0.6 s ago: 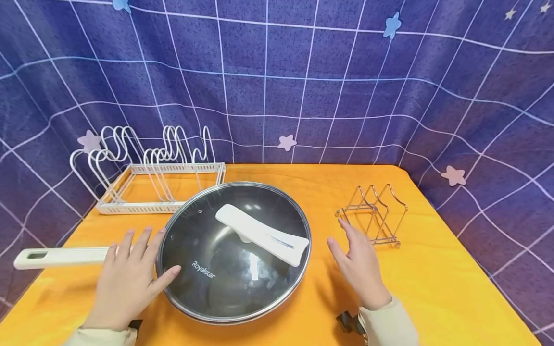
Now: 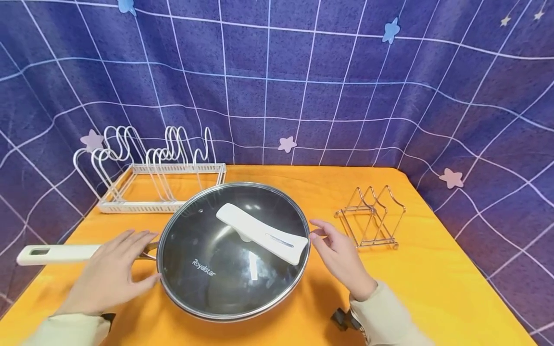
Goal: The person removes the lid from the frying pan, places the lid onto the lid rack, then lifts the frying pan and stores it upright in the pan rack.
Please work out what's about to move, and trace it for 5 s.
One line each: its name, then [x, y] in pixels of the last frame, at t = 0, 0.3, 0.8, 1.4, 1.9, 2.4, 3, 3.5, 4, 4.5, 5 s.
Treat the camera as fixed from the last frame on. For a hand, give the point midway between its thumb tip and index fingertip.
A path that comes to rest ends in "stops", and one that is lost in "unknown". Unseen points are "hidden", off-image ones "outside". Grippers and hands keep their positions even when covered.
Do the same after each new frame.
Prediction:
left hand: [153, 254] [140, 252] [131, 246] [123, 250] [121, 250] [120, 249] [125, 247] [121, 253] stops
right hand: [303, 228] [288, 223] [273, 223] [260, 227] [256, 234] stops

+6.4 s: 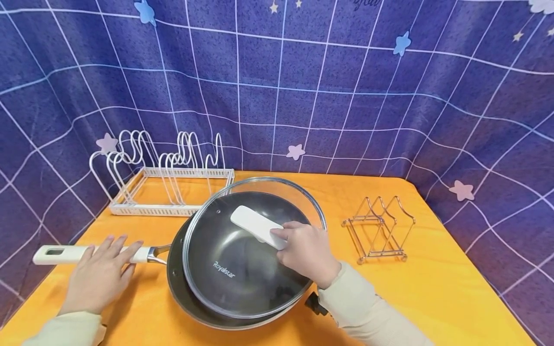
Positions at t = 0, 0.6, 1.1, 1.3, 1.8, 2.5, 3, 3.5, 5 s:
glass lid with white handle: [255, 245] [263, 240] [266, 237] [269, 236] [278, 230] [292, 227] [302, 225] [315, 222] [365, 217]
left hand: [132, 254] [133, 255] [134, 255] [136, 254] [147, 249] [176, 241] [197, 234] [216, 225] [275, 204]
right hand: [271, 239] [284, 237] [287, 235] [290, 234] [297, 231] [312, 228] [320, 228] [332, 225] [383, 226]

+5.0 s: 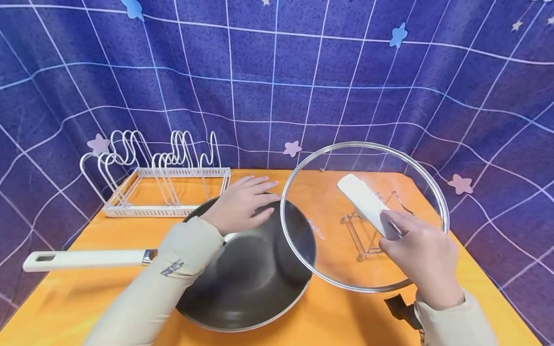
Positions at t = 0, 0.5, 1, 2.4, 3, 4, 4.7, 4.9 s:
glass lid with white handle: [364, 215] [384, 215] [409, 217] [468, 222] [480, 223] [497, 221] [517, 221] [524, 221]
left hand: [271, 204] [286, 206] [307, 206] [367, 203] [376, 208] [372, 212] [370, 218] [370, 219]
right hand: [382, 224] [403, 224] [429, 225] [489, 229] [504, 227] [524, 228] [545, 231] [549, 229]

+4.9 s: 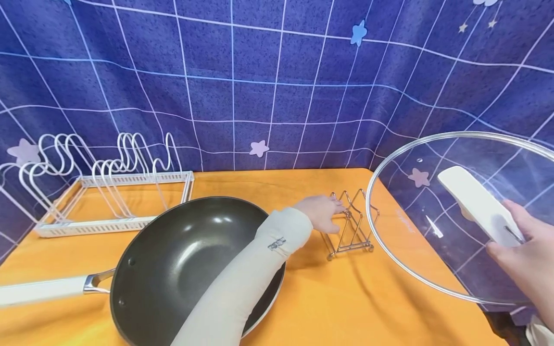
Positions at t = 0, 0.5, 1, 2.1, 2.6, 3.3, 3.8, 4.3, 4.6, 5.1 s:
glass lid with white handle: [474, 216] [476, 217] [469, 217] [458, 211] [455, 209] [450, 202] [442, 202] [435, 203] [434, 199] [429, 194]
right hand: [494, 222] [497, 223] [490, 218] [471, 213] [463, 207] [450, 211] [436, 208] [430, 208] [425, 210] [422, 205]

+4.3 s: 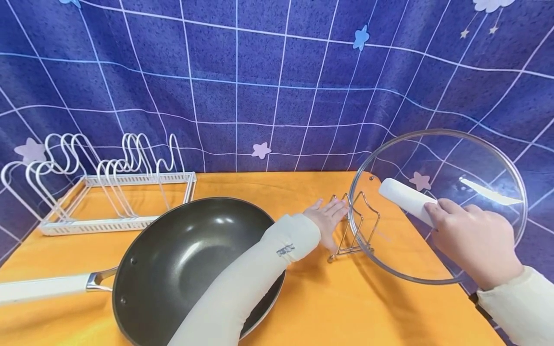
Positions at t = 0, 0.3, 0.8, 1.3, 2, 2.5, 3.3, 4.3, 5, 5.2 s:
glass lid with white handle: [436, 206] [435, 202] [430, 196] [424, 190] [419, 197] [414, 200] stops
right hand: [431, 210] [426, 212] [424, 207] [418, 201] [414, 205] stops

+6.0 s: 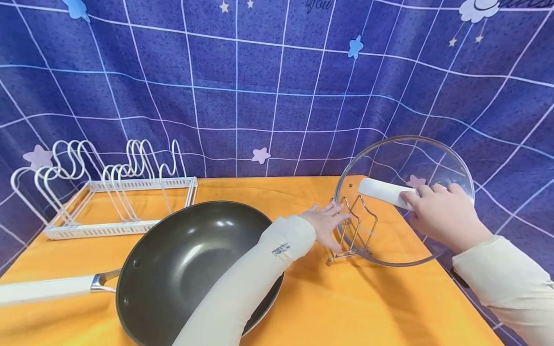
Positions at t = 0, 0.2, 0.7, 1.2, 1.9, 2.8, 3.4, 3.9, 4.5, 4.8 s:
black frying pan with white handle: [202, 275] [202, 275] [202, 275] [202, 275] [202, 275] [202, 275] [202, 275] [206, 274] [208, 274] [214, 266]
right hand: [405, 205] [405, 206] [382, 209] [345, 205] [306, 247] [274, 259] [273, 261] [273, 262] [276, 269] [281, 256]

